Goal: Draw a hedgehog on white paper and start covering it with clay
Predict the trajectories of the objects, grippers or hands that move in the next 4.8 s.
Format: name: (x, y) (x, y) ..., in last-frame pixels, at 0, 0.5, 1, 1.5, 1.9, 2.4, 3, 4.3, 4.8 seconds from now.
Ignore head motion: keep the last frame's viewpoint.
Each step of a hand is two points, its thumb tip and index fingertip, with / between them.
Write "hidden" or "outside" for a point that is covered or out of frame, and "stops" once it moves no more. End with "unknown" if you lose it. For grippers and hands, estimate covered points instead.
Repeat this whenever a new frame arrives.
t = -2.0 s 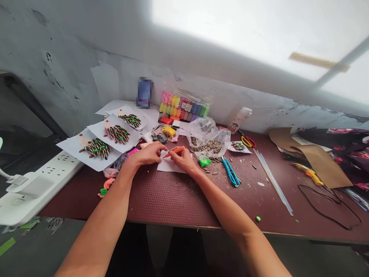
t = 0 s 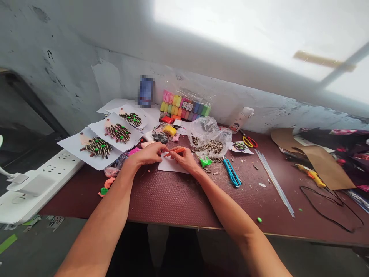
right hand: (168, 151)/(166, 156) (168, 152)/(165, 156) (168, 151)/(167, 157) (169, 152)/(166, 156) (168, 152)/(166, 156) (170, 153)/(167, 156) (171, 153)/(168, 157) (174, 153)/(174, 155) (176, 152)/(175, 156)

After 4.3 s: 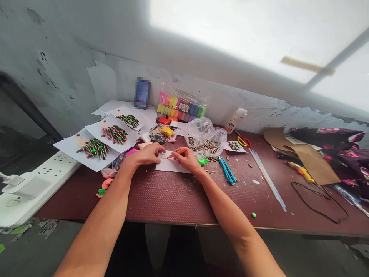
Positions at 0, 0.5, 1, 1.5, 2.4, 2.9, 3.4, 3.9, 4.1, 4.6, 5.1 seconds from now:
orange marker pen: (177, 153) (177, 153) (179, 153) (180, 152) (181, 152) (183, 152) (184, 152) (183, 152) (183, 152) (184, 152) (186, 152)
right hand: (171, 153)/(171, 155) (173, 152)/(172, 156) (174, 152)/(173, 155) (175, 151)/(174, 155) (176, 151)/(174, 155) (178, 151)/(176, 155) (180, 150)/(177, 155) (178, 151)/(176, 155) (178, 151)/(174, 155) (179, 150)/(176, 154) (181, 151)/(177, 155)

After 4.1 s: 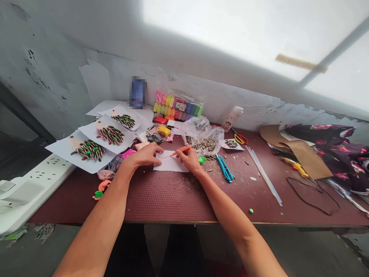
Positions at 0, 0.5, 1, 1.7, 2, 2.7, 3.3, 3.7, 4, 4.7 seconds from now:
orange marker pen: (180, 152) (182, 151) (184, 151) (186, 152) (187, 152) (190, 153) (191, 154) (192, 155) stops
right hand: (175, 150)/(172, 154) (177, 150)/(174, 154) (179, 150)/(175, 154) (181, 150)/(178, 154) (183, 151)/(179, 155) (185, 151)/(181, 156) (186, 153)/(182, 157) (188, 154)/(183, 158) (188, 156)/(184, 160) (189, 158)/(184, 162)

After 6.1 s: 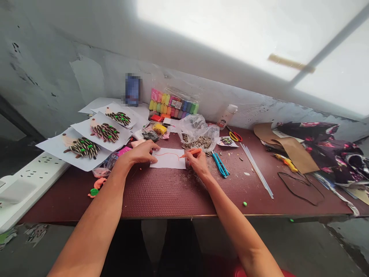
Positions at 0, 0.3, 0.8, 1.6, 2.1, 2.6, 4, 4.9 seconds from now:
orange marker pen: (190, 153) (181, 152) (167, 152) (165, 153) (166, 155) (171, 157) (187, 158) (189, 156)
right hand: (185, 153)/(184, 155) (176, 149)/(174, 156) (163, 151)/(161, 153) (160, 152)/(159, 154) (162, 154)/(159, 156) (166, 156)/(163, 160) (182, 156)/(177, 161) (185, 155)/(183, 161)

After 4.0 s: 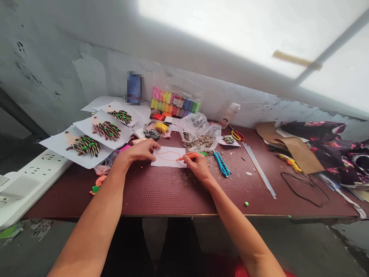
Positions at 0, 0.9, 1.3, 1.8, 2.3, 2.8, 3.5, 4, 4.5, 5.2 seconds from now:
orange marker pen: (188, 157) (190, 155) (190, 155) (190, 156) (190, 156) (183, 151) (175, 151) stops
right hand: (183, 155)/(178, 160) (186, 154)/(184, 159) (187, 154)/(184, 159) (187, 154)/(184, 161) (187, 155)/(185, 161) (178, 149)/(176, 153) (171, 150)/(169, 153) stops

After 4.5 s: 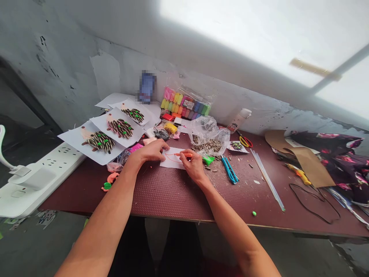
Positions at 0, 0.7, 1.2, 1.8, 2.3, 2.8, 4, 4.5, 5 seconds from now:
orange marker pen: (183, 155) (185, 156) (184, 157) (182, 158) (193, 155) (191, 160) (186, 162) (187, 161) (193, 159)
right hand: (180, 153)/(179, 157) (182, 154)/(179, 158) (181, 155)/(178, 159) (178, 157)/(174, 161) (191, 153)/(188, 159) (188, 156)/(183, 163) (183, 159)/(180, 164) (184, 158)/(180, 165) (191, 157)/(190, 164)

